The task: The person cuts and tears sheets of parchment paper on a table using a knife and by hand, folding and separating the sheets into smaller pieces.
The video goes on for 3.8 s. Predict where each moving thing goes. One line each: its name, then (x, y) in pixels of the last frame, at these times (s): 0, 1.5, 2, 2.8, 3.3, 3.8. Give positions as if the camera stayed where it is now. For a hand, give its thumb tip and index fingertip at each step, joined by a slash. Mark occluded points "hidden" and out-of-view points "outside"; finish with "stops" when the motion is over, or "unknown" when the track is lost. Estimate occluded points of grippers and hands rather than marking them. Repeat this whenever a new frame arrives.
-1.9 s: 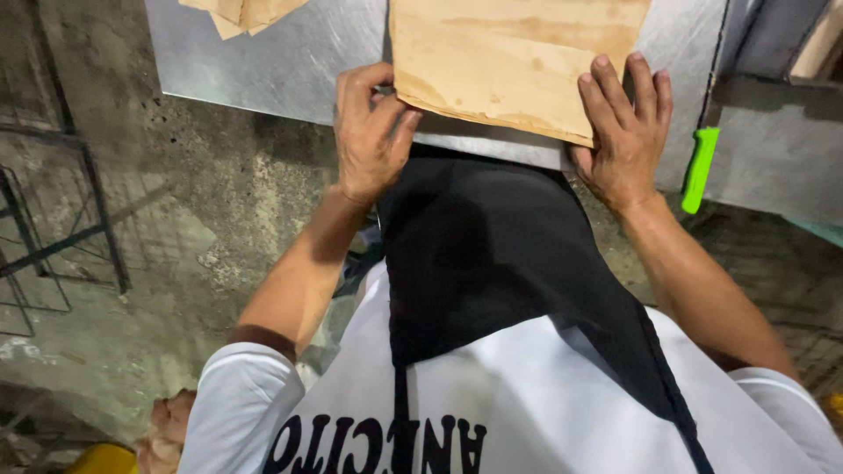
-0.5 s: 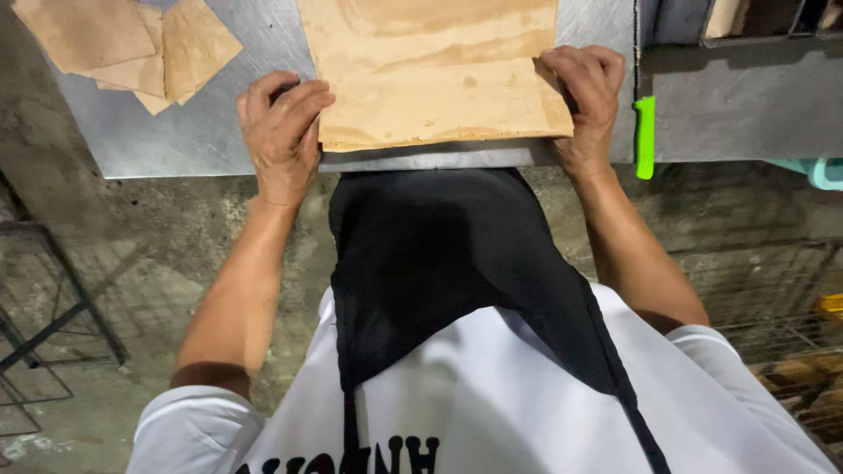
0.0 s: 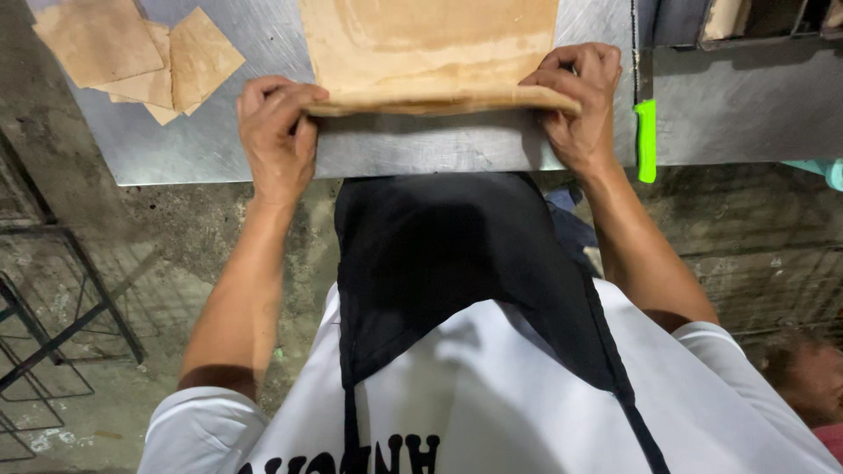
large stack of brown parchment sheets: (428, 55) (468, 49) (466, 64) (477, 63) (454, 17) outside
left hand: (313, 118)/(321, 96) (355, 100)/(330, 81) (339, 52)/(318, 26) (385, 75)/(371, 81) (383, 72)/(371, 18) (425, 82)/(446, 28)
right hand: (532, 96)/(530, 84) (555, 87)/(574, 78) (542, 125)/(560, 120) (555, 118)/(565, 125) (519, 98)/(532, 91) (477, 105)/(514, 67)

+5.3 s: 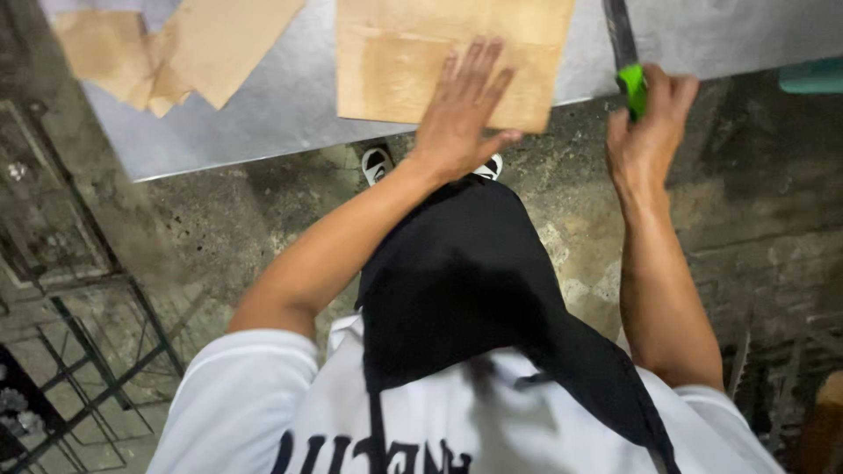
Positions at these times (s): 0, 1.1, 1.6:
knife with green handle: (628, 68) (620, 100) (628, 165)
left hand: (516, 139)/(509, 65) (527, 115)/(520, 64) (517, 95)/(520, 45)
right hand: (633, 116)/(647, 72) (623, 129)/(637, 98) (626, 181)/(637, 163)

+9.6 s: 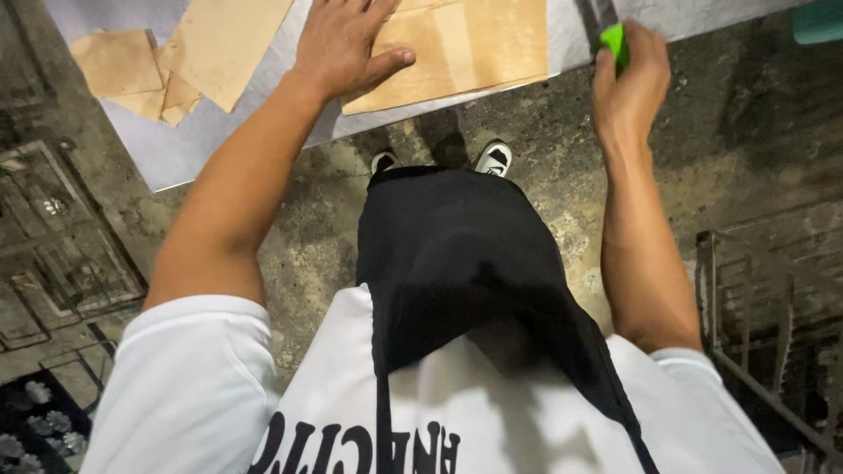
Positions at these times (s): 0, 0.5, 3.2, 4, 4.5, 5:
knife with green handle: (610, 29) (650, 120) (657, 19) (640, 24) stops
long strip of brown parchment: (230, 46) (230, 46) (230, 46) outside (511, 135) (552, 190)
left hand: (406, 59)/outside (423, 54)/(385, 43) (492, 34)/(460, 21) (249, 34)/(232, 45) (436, 118)/(431, 89) (486, 160)/(505, 128)
right hand: (609, 56)/(620, 27) (648, 146)/(663, 129) (660, 44)/(680, 8) (491, 78)/(493, 59) (612, 56)/(540, 34) (550, 170)/(584, 50)

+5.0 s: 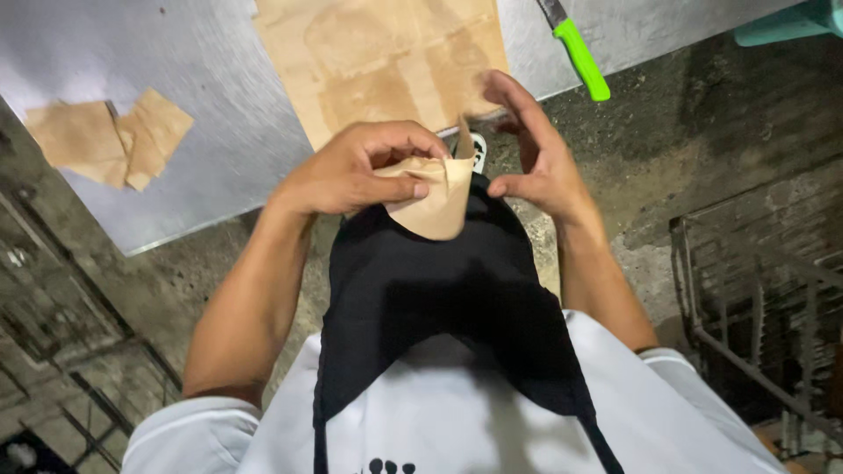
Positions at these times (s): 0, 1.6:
long strip of brown parchment: (432, 195) (376, 114)
left hand: (422, 181)/(436, 150) (327, 94)/(325, 112)
right hand: (483, 186)/(501, 77) (437, 101)/(441, 86)

